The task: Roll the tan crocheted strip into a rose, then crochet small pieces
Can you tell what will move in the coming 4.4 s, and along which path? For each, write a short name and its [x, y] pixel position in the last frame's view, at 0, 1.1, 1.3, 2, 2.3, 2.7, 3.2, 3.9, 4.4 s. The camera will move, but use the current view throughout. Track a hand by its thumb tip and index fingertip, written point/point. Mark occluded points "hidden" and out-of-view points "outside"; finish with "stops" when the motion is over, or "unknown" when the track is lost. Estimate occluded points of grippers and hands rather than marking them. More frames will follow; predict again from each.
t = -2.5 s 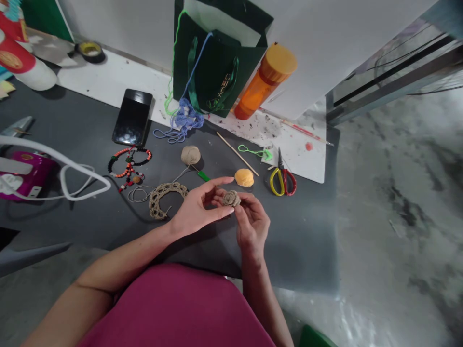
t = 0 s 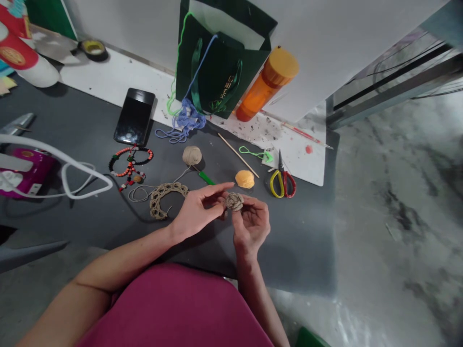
tan crocheted strip coiled as a rose: [234, 201] [236, 201] [244, 201] [242, 216] [237, 221] [232, 227] [233, 227] [242, 220] [241, 219]
left hand: [229, 207]/[236, 187] [225, 209]/[236, 174] [227, 209]/[234, 175] [241, 227]/[238, 185] [239, 235]/[238, 191] [234, 239]/[236, 196] [228, 239]/[239, 199] [236, 235]/[235, 193] [239, 235]/[235, 195]
right hand: [234, 206]/[241, 203] [237, 204]/[243, 201] [244, 205]/[249, 201] [239, 222]/[255, 222] [241, 228]/[251, 228] [239, 236]/[247, 228] [234, 233]/[236, 222] [242, 227]/[253, 223] [235, 228]/[249, 225]

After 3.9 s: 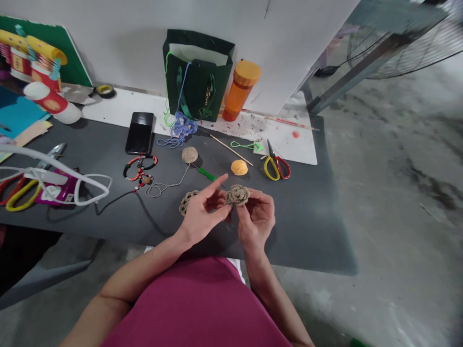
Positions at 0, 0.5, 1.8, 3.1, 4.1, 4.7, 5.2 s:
left hand: [234, 208]/[229, 176] [235, 207]/[229, 178] [235, 210]/[235, 182] [234, 202]/[238, 182] [239, 205]/[237, 189] [236, 206]/[236, 183] [237, 212]/[240, 184]
right hand: [238, 201]/[247, 197] [233, 205]/[243, 198] [240, 197]/[248, 192] [237, 200]/[239, 189] [238, 198]/[246, 194] stops

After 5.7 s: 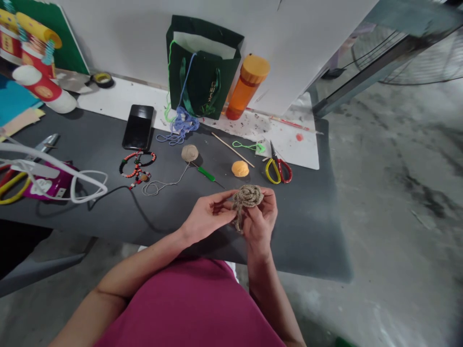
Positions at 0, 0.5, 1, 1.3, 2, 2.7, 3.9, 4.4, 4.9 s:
tan crocheted strip coiled as a rose: [248, 197] [239, 196] [237, 195] [238, 199] [248, 204] [243, 198] [238, 198] [243, 205] [240, 205]
left hand: [241, 215]/[242, 193] [244, 208]/[242, 192] [241, 205]/[240, 189] [240, 211]/[240, 188] [243, 221]/[244, 190] [242, 207]/[241, 198] [242, 207]/[241, 190] [247, 216]/[247, 193] [245, 208]/[247, 193]
right hand: [244, 200]/[254, 195] [237, 203]/[247, 198] [240, 205]/[246, 199] [239, 205]/[247, 195] [249, 210]/[253, 201] [240, 202]/[254, 199] [242, 208]/[250, 200] [243, 209]/[245, 202] [237, 211]/[245, 202]

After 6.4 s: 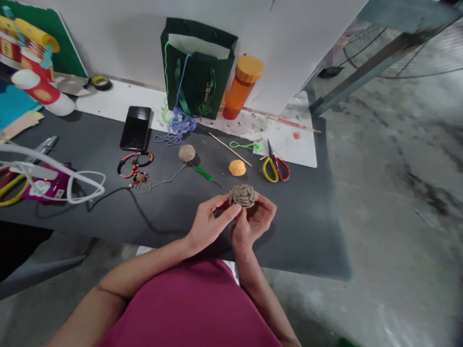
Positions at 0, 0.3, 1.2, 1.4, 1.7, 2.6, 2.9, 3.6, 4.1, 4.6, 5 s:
tan crocheted strip coiled as a rose: [244, 196] [243, 196] [235, 197] [236, 200] [239, 200] [236, 194] [232, 193] [231, 188] [231, 192] [227, 192] [227, 192]
left hand: [241, 206]/[243, 200] [240, 203]/[246, 206] [235, 200]/[244, 193] [234, 202]/[242, 189] [237, 202]/[243, 189] [233, 201]/[234, 189] [231, 199]/[232, 189] [225, 197]/[227, 182] [221, 196]/[231, 187] [214, 194]/[225, 187] [215, 193]/[222, 185]
right hand: [239, 202]/[254, 200] [238, 202]/[252, 198] [236, 204]/[239, 194] [234, 206]/[239, 196] [236, 205]/[243, 198] [231, 200]/[236, 188] [229, 201]/[232, 188] [231, 194]/[230, 189] [227, 195]/[229, 189] [229, 195]/[230, 191] [231, 195]/[232, 190]

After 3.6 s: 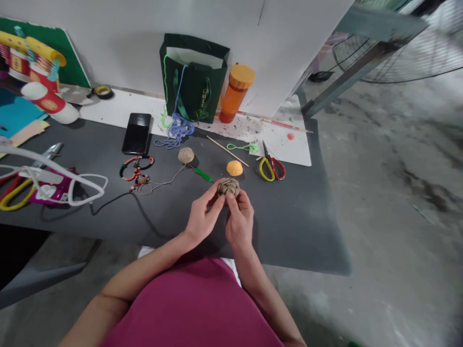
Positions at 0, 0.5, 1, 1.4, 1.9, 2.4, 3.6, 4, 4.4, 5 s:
tan crocheted strip coiled as a rose: [229, 187] [229, 190] [226, 191] [225, 190] [220, 188] [222, 190] [223, 191] [224, 190] [224, 189] [219, 193]
left hand: [223, 195]/[225, 181] [220, 195]/[229, 186] [213, 193]/[223, 186] [214, 191]/[221, 184] [218, 199]/[217, 181] [217, 198]/[222, 184] [212, 203]/[220, 180] [215, 200]/[222, 184] [217, 195]/[222, 188] [210, 197]/[221, 186]
right hand: [229, 192]/[228, 188] [226, 194]/[227, 188] [227, 193]/[228, 190] [229, 193]/[230, 189] [222, 192]/[224, 193] stops

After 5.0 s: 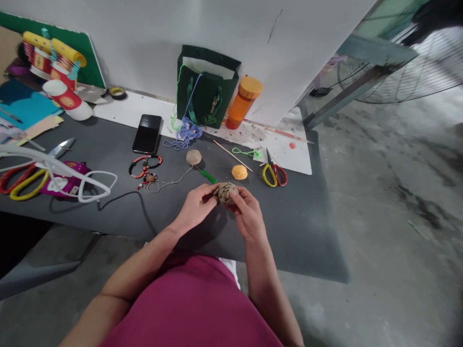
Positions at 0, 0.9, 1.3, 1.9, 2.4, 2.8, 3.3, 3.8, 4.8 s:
tan crocheted strip coiled as a rose: [226, 194] [223, 192] [225, 192] [222, 193] [231, 190] [234, 188] [232, 194] [233, 191] [226, 180]
left hand: [217, 198]/[227, 188] [218, 197]/[220, 178] [220, 201]/[217, 180] [217, 195]/[214, 179] [223, 191]/[222, 175] [230, 195]/[227, 176] [238, 202]/[234, 187] [239, 199]/[236, 180] [234, 182]/[226, 178]
right hand: [230, 190]/[228, 190] [226, 190]/[224, 190] [232, 188]/[227, 192] [236, 190]/[223, 191] [237, 188]/[234, 188] [240, 190]/[238, 188] [237, 196]/[233, 191] [237, 193]/[237, 186] [282, 160]/[278, 159]

